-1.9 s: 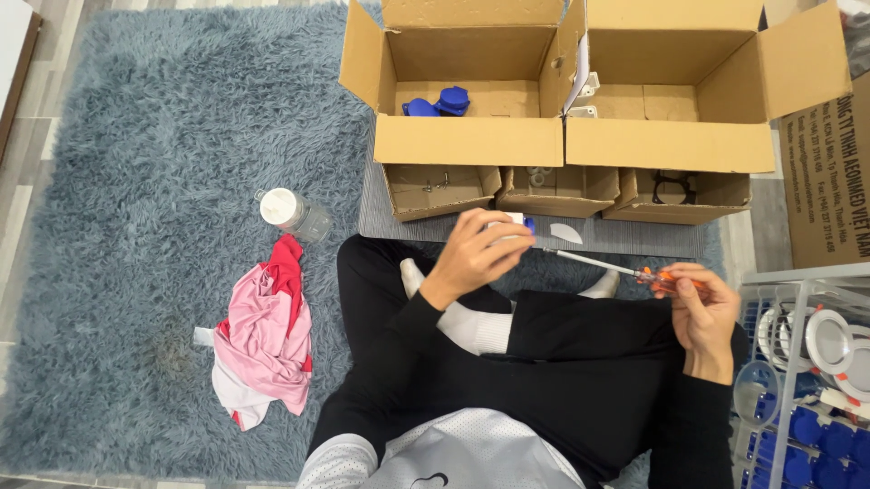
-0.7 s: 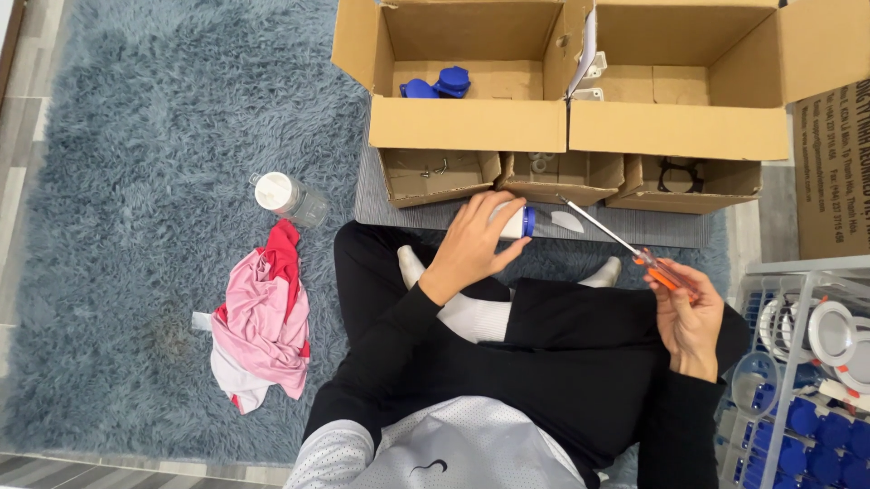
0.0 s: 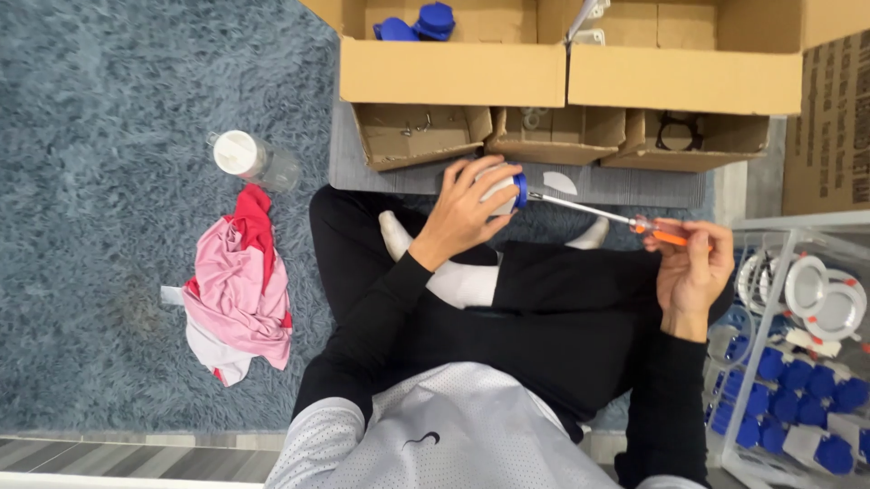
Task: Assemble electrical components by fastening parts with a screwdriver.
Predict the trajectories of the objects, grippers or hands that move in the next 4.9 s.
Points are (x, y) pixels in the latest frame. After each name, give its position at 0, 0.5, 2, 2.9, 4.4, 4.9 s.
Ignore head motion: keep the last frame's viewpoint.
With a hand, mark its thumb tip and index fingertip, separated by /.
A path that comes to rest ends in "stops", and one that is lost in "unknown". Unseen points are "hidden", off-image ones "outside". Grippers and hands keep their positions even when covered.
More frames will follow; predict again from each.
orange-handled screwdriver: (625, 220) (612, 219) (603, 221) (602, 219) (602, 224) (612, 227)
right hand: (700, 232)/(689, 229) (686, 222)/(675, 220) (648, 222)/(633, 212) (645, 211)/(636, 211) (635, 227)/(643, 209) (654, 237)/(660, 228)

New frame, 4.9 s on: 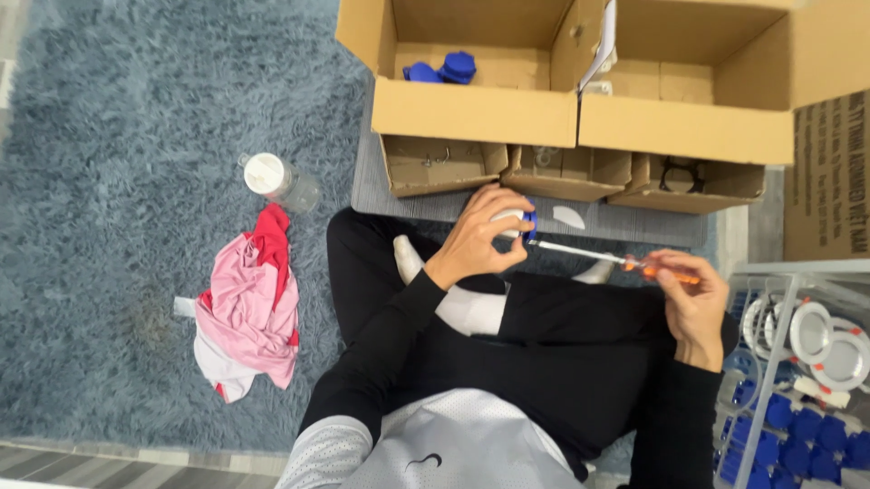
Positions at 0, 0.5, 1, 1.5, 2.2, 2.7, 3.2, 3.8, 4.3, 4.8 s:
orange-handled screwdriver: (620, 261) (618, 256) (616, 256) (609, 253) (610, 253) (610, 251) (606, 252) (620, 244) (629, 238) (619, 237)
right hand: (660, 272)/(666, 264) (664, 273)/(668, 265) (662, 273)/(668, 266) (660, 270)/(665, 264) (652, 270)/(659, 263) (651, 260)/(648, 249) (653, 250)/(644, 255) (656, 248)/(646, 250) (657, 243)/(644, 236) (650, 260)/(651, 246)

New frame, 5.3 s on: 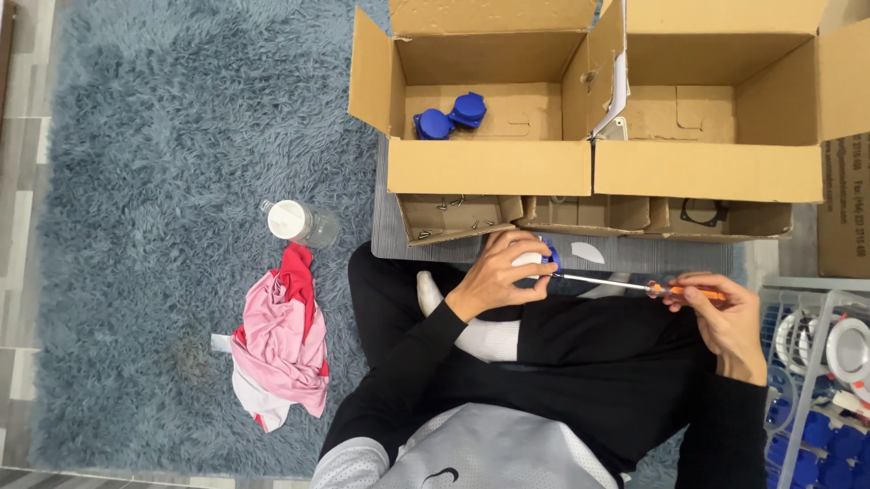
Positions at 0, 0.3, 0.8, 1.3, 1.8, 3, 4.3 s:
orange-handled screwdriver: (644, 288) (653, 290) (631, 325) (510, 412) (544, 418) (565, 435) (565, 435)
blue socket with hinged lid: (551, 255) (551, 250) (557, 257) (557, 257) (553, 251) (530, 266) (494, 279)
white socket base: (529, 259) (529, 254) (530, 255) (530, 255) (529, 252) (546, 248) (530, 255)
left hand: (545, 271)/(551, 272) (556, 275)/(557, 269) (522, 274)/(523, 266) (472, 229)/(468, 222) (547, 284)/(564, 263) (545, 291)/(554, 262) (514, 300)/(489, 274)
right hand: (683, 289)/(680, 283) (692, 294)/(685, 289) (666, 325)/(659, 320) (532, 418)/(521, 406) (571, 423)/(557, 419) (542, 287)/(546, 271) (663, 266)/(650, 264)

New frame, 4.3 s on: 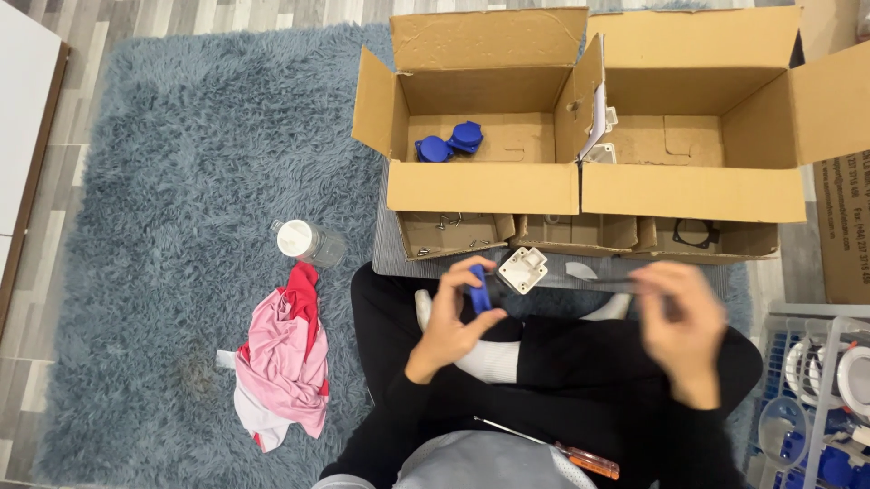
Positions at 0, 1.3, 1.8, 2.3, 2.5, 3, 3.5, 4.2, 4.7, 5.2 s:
orange-handled screwdriver: (552, 446) (527, 409) (513, 402) (522, 380) (551, 331) (547, 309) (547, 301) (539, 300) (535, 296) (532, 321)
blue socket with hinged lid: (483, 289) (458, 282) (452, 280) (446, 281) (449, 282) (453, 288) (464, 288) (449, 276) (460, 276) (468, 282)
black rubber gasket: (672, 308) (685, 232) stops
left hand: (503, 311)/(479, 285) (438, 282)/(460, 269) (438, 279)/(455, 265) (433, 278)/(449, 268) (429, 276)/(451, 263) (435, 282)/(460, 269) (464, 271)/(484, 275) (443, 262)/(466, 259) (461, 259)/(480, 261) (467, 265)/(491, 269)
right hand: (648, 281)/(635, 278) (510, 409)/(501, 395) (521, 394)/(515, 394) (526, 387)/(514, 374) (561, 342)/(545, 319) (576, 310)/(548, 300) (599, 297)/(546, 297) (571, 301)/(541, 295) (570, 297)/(538, 293) (539, 324)/(517, 307)

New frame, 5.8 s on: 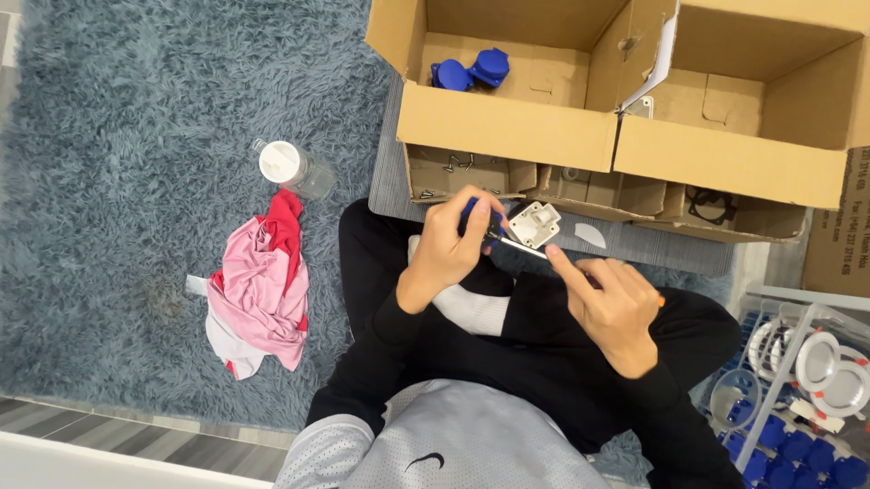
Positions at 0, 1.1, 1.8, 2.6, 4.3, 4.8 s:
orange-handled screwdriver: (578, 268) (562, 284) (571, 278) (556, 292) (497, 389) (511, 397)
blue socket with hinged lid: (481, 221) (484, 222) (483, 223) (496, 237) (493, 254) (496, 258)
left hand: (487, 201)/(507, 214) (492, 203)/(511, 208) (489, 204)/(508, 213) (498, 210)/(517, 221) (521, 278)/(513, 234) (523, 283)/(521, 239)
right hand: (580, 261)/(550, 250) (548, 281)/(540, 270) (560, 273)/(559, 261) (542, 290)/(534, 278) (484, 390)/(487, 393) unknown

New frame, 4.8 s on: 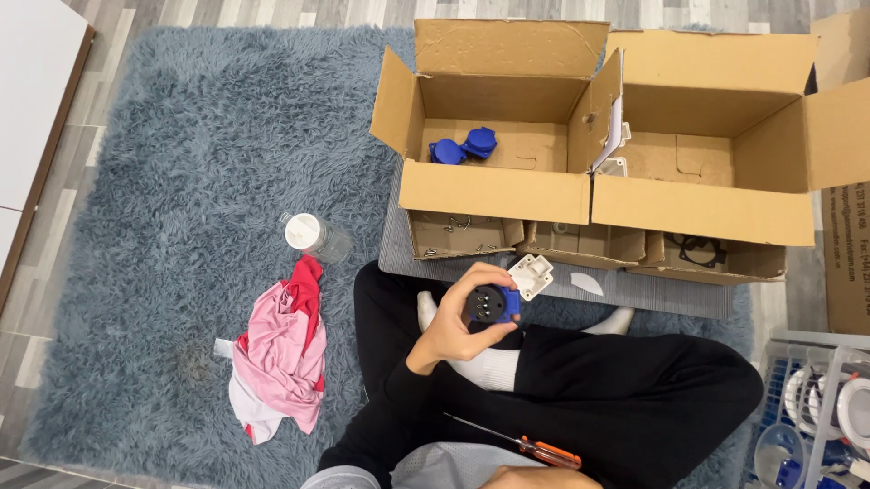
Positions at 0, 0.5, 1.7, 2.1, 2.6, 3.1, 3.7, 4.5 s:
blue socket with hinged lid: (492, 304) (497, 318) (522, 333) (525, 333) (521, 331) (513, 322) (514, 317) (519, 313)
left hand: (518, 327)/(513, 286) (490, 310)/(519, 297) (508, 301)/(540, 316) (511, 303)/(535, 331) (510, 297)/(533, 328) (508, 294)/(544, 305) (501, 295)/(533, 290) (507, 296)/(533, 282)

